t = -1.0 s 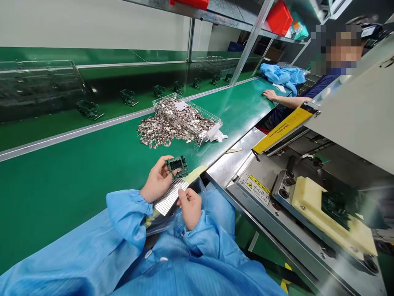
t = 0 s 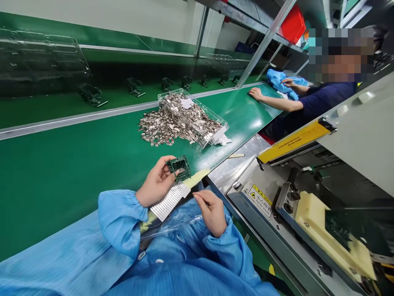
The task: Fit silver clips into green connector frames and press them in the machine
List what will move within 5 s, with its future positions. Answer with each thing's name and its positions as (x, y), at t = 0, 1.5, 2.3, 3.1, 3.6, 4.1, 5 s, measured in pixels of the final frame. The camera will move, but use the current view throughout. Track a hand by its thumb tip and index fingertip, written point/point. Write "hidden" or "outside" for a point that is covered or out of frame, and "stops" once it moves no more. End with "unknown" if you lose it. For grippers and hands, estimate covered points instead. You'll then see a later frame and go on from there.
green connector frame: (179, 169) (209, 205) (283, 210) (349, 220) stops
green connector frame: (342, 228) (342, 228) (357, 231) (227, 209) (232, 214) (70, 136) (63, 97)
left hand: (181, 173)/(177, 160) (208, 218)/(214, 190) (324, 245)/(319, 205) (236, 226)/(243, 202) (234, 235)/(249, 213) (63, 139)/(47, 125) outside
right hand: (196, 195)/(191, 195) (237, 260)/(236, 197) (371, 249)/outside outside outside (200, 170)/(198, 164) unknown

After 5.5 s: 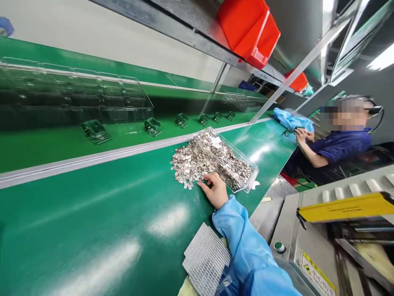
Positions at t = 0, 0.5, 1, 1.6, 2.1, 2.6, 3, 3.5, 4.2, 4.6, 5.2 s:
green connector frame: outside (10, 222) (95, 227) (182, 254) (213, 271) (211, 274) (213, 283) (215, 295) (221, 247) (224, 238) (227, 244)
white sheet of adhesive strips: (206, 259) (206, 259) (206, 259) (206, 259) (206, 259) (206, 259) (206, 259) (206, 259) (213, 277) (208, 271) (209, 280)
right hand: (198, 181)/(200, 177) (198, 182)/(198, 182) (200, 185)/(198, 185) (225, 261)/(221, 254) (220, 272)/(222, 264) (218, 274)/(222, 269) (219, 284)/(225, 272) (220, 295)/(231, 290) (234, 280)/(223, 278) (228, 265)/(218, 284) (226, 274)/(215, 287)

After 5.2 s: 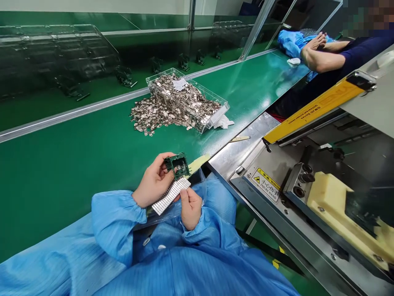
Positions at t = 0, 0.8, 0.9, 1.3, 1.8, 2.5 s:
green connector frame: (366, 207) (366, 207) (366, 207) (366, 207) (366, 207) outside
green connector frame: (177, 167) (166, 157) (168, 168) (174, 173) (172, 174) outside
white sheet of adhesive strips: (171, 195) (169, 187) (171, 191) (166, 194) stops
left hand: (178, 170)/(176, 157) (169, 164)/(162, 151) (169, 171)/(164, 157) (169, 178)/(169, 164) (170, 180)/(168, 165) (360, 238)/(363, 202)
right hand: (182, 189)/(176, 199) (192, 188)/(189, 192) (195, 188)/(190, 188) (177, 176)/(176, 176) (174, 174)/(181, 175) outside

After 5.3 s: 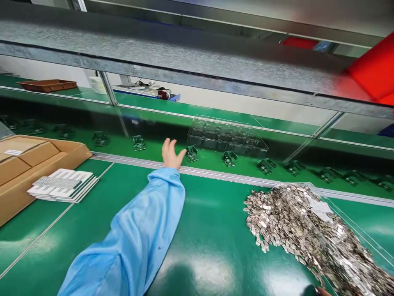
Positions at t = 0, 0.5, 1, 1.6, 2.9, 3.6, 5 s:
green connector frame: (139, 143) (142, 141) (169, 192) (196, 284) outside outside outside
left hand: (182, 151)/(173, 141) (149, 142)/(135, 133) (178, 200)/(170, 179) outside/(197, 259) outside outside outside

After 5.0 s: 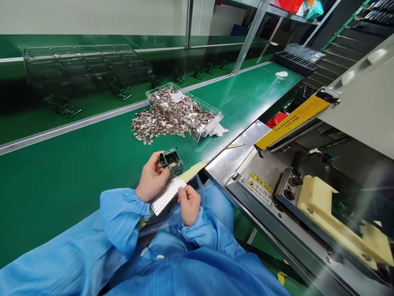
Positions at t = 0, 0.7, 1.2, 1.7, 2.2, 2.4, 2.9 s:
green connector frame: (171, 161) (174, 162) (171, 161) (176, 172) (180, 177) (178, 177) (263, 228)
white sheet of adhesive strips: (168, 194) (168, 196) (169, 194) (151, 183) stops
left hand: (175, 167)/(169, 157) (176, 168)/(171, 155) (174, 166)/(168, 155) (175, 177)/(172, 162) (176, 182)/(175, 168) (176, 182)/(175, 167) (253, 223)/(251, 203)
right hand: (181, 187)/(179, 199) (180, 193)/(179, 204) (181, 196)/(185, 199) (186, 178)/(184, 178) (179, 175)/(183, 180) (188, 181)/(191, 176) (276, 278)/(282, 211)

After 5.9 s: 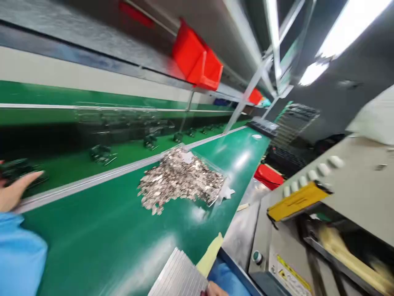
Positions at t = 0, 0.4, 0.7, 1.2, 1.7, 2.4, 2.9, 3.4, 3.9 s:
white sheet of adhesive strips: hidden hidden (187, 291) (186, 287) (185, 278) (189, 279) (173, 280) hidden hidden

